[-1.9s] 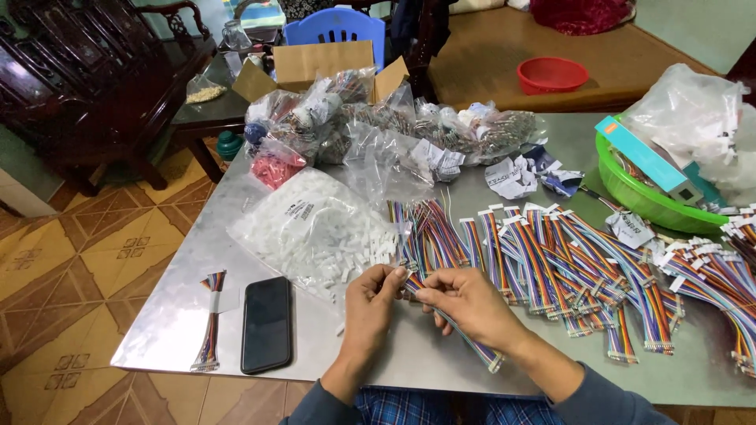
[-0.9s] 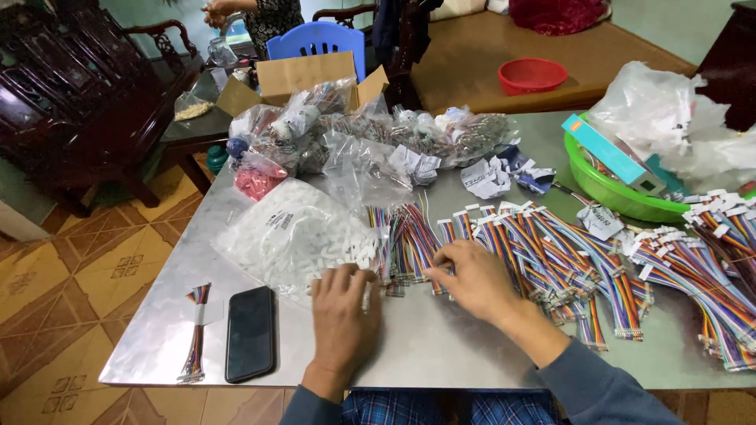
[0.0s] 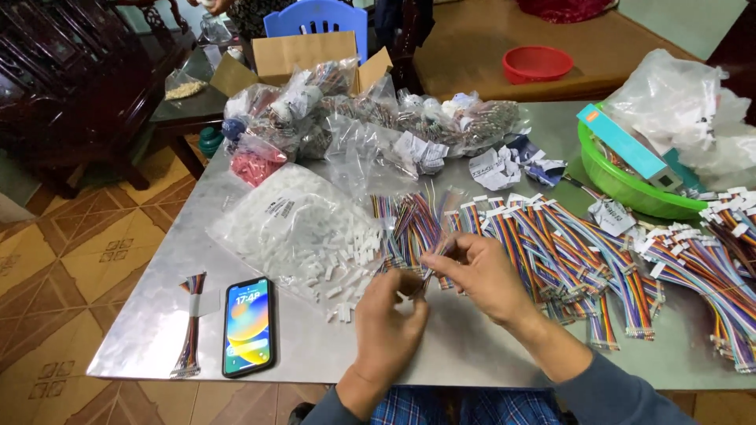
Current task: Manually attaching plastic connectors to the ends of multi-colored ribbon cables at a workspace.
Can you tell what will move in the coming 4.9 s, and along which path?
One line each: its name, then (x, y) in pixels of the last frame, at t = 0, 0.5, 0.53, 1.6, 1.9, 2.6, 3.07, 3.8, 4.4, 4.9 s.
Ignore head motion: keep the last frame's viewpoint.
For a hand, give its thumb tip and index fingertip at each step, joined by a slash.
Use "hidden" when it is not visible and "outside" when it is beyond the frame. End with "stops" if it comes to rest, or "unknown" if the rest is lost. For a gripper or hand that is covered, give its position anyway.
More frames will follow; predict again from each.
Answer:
multi-colored ribbon cable: (435, 254) (405, 245) (405, 246) (430, 248) (433, 249) (464, 281) (449, 330) (453, 323) (464, 315) (461, 314)
left hand: (416, 301)/(418, 293) (411, 280)/(396, 259) (412, 281)/(395, 259) (420, 283)/(397, 260) (424, 292)/(404, 261) (442, 299)/(435, 280) (413, 284)/(411, 289) (411, 281)/(405, 289) (378, 309)/(376, 295) (388, 282)/(388, 277)
right hand: (424, 258)/(436, 266) (416, 275)/(412, 279) (416, 277)/(413, 281) (413, 282)/(420, 283) (417, 278)/(420, 279) (443, 253)/(452, 250) (413, 300)/(420, 297) (407, 290)/(406, 287) (421, 283)/(424, 287) (417, 285)/(428, 293)

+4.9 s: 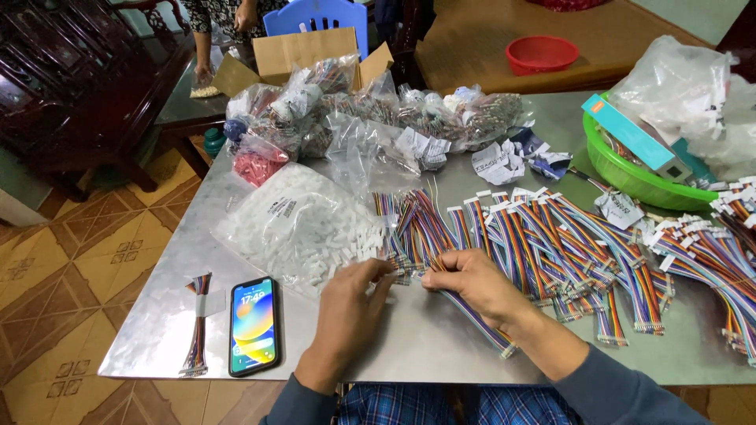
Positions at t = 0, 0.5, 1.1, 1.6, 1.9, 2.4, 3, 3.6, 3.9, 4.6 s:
multi-colored ribbon cable: (465, 309) (463, 304) (461, 301) (464, 306) (468, 312) (466, 309) (463, 311) (457, 302) (456, 296) (443, 290)
small white plastic connector: (391, 273) (399, 269) (408, 272) (411, 275) (412, 278) (412, 278) (413, 282) (409, 277) (409, 269) (409, 265)
left hand: (392, 278)/(392, 273) (401, 271)/(403, 268) (405, 272)/(412, 262) (407, 275)/(415, 261) (407, 283)/(416, 263) (408, 282)/(415, 266) (408, 286)/(417, 267) (405, 283)/(407, 265) (403, 277)/(408, 270) (407, 270)/(412, 285)
right hand: (420, 281)/(432, 289) (419, 274)/(427, 289) (416, 281)/(415, 295) (419, 281)/(434, 298) (422, 286)/(426, 298) (419, 283)/(433, 297) (419, 287)/(425, 297) (420, 288)/(417, 293) (413, 281)/(415, 292) (412, 279)/(411, 289)

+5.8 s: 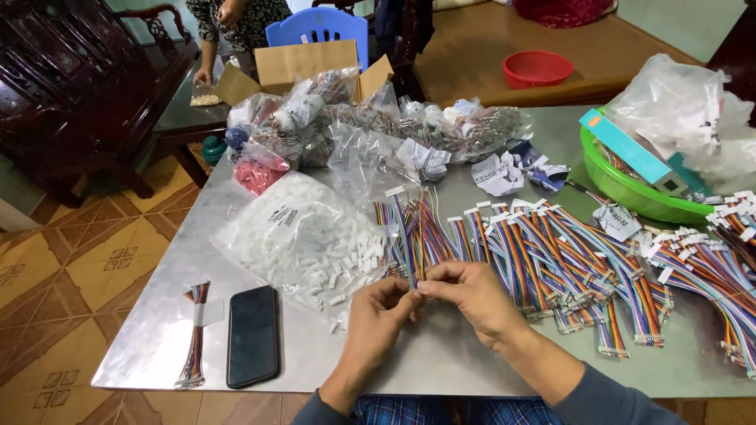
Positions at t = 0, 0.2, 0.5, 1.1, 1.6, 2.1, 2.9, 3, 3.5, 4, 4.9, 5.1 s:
multi-colored ribbon cable: (411, 248) (414, 247) (424, 250) (427, 253) (444, 277) (443, 292) (451, 347) (456, 343) (464, 338) (455, 316) stops
small white plastic connector: (395, 191) (400, 192) (414, 193) (429, 198) (453, 218) (423, 233) (407, 301) (400, 306) (403, 301) (402, 292) (409, 291) (410, 290)
left hand: (420, 292)/(414, 305) (425, 296)/(412, 308) (428, 297)/(407, 314) (427, 301)/(402, 316) (440, 326)/(435, 335) (440, 311)/(432, 317) (415, 291)/(408, 299) (415, 292)/(409, 302) (415, 289)/(411, 295) (407, 283)/(403, 290) (411, 292)/(414, 281) (411, 290)/(413, 284)
right hand: (419, 288)/(421, 288) (417, 289)/(420, 291) (426, 280)/(432, 280) (427, 280)/(429, 280) (454, 249)/(456, 245) (446, 255)/(450, 255) (414, 310)/(425, 315) (414, 311)/(427, 316) (419, 306)/(429, 310) (414, 294)/(412, 290) (430, 275)/(434, 282) (426, 277)/(432, 287)

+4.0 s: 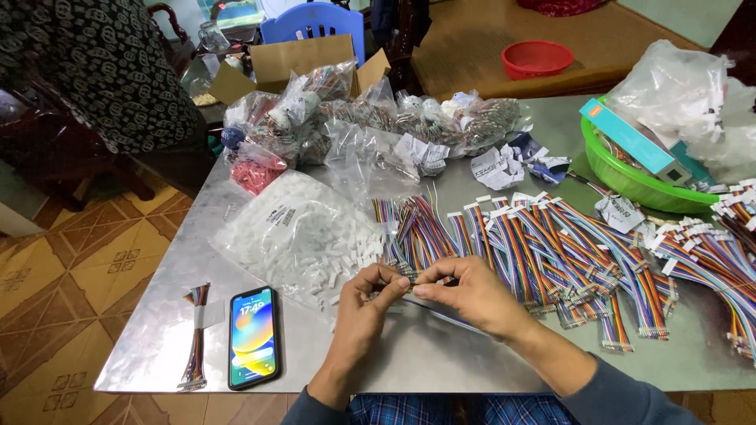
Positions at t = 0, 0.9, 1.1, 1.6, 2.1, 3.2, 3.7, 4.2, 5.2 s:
multi-colored ribbon cable: (455, 313) (463, 313) (460, 311) (463, 331) (466, 328) (463, 308) (461, 308) (461, 307) (450, 311)
left hand: (407, 281)/(402, 289) (410, 290)/(413, 279) (410, 287)/(412, 282) (406, 283)/(409, 272) (407, 285)/(411, 273) (410, 287)/(409, 271) (411, 288)/(411, 272) (409, 286)/(408, 271) (410, 278)/(416, 290)
right hand: (413, 291)/(412, 288) (429, 272)/(433, 279) (425, 274)/(431, 285) (420, 283)/(417, 289) (420, 282)/(419, 288) (419, 283)/(418, 289) (421, 279)/(420, 286) (419, 281)/(421, 292) (416, 284)/(416, 292)

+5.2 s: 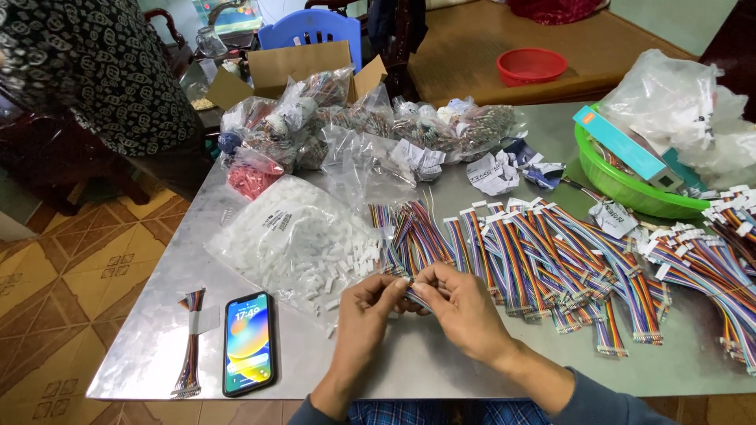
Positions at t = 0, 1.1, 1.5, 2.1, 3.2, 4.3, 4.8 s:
multi-colored ribbon cable: (446, 314) (449, 321) (448, 327) (448, 326) (431, 317) (475, 235) hidden
small white plastic connector: (408, 282) (400, 278) (400, 278) (397, 276) (384, 265) (466, 211) hidden
left hand: (407, 281)/(413, 293) (399, 275)/(397, 298) (400, 275)/(399, 296) (398, 272)/(399, 293) (382, 265)/(380, 294) (410, 283)/(411, 286) (402, 286)/(404, 272)
right hand: (413, 287)/(413, 295) (413, 294)/(416, 297) (409, 292)/(415, 300) (414, 299)/(414, 302) (404, 307)/(407, 300) (455, 238)/(460, 253) (416, 283)/(416, 293)

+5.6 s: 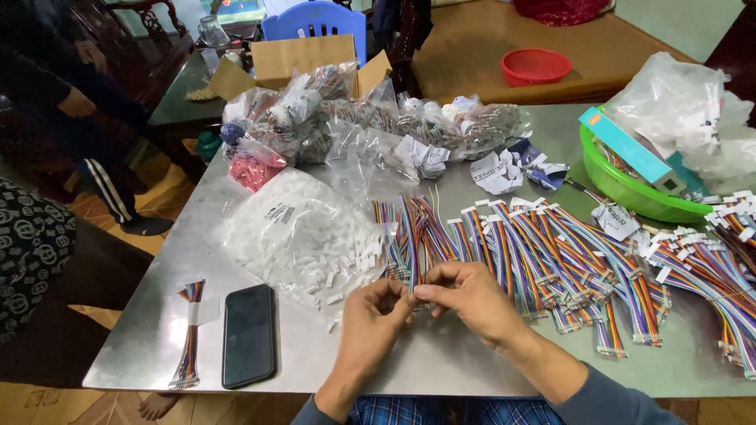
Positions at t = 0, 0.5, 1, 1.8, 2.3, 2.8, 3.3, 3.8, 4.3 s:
multi-colored ribbon cable: (415, 250) (413, 248) (414, 254) (441, 273) (454, 314) (447, 345) (455, 335) stops
left hand: (416, 294)/(412, 307) (416, 291)/(409, 307) (414, 290)/(407, 305) (437, 314)/(422, 321) (423, 295)/(422, 286) (412, 291)/(406, 295) (406, 289)/(400, 298) stops
right hand: (415, 293)/(417, 295) (414, 287)/(421, 297) (420, 284)/(429, 293) (431, 274)/(440, 273) (427, 279)/(436, 283) (411, 311)/(424, 319) (417, 311)/(425, 314) (408, 298)/(408, 296) (408, 298)/(411, 301)

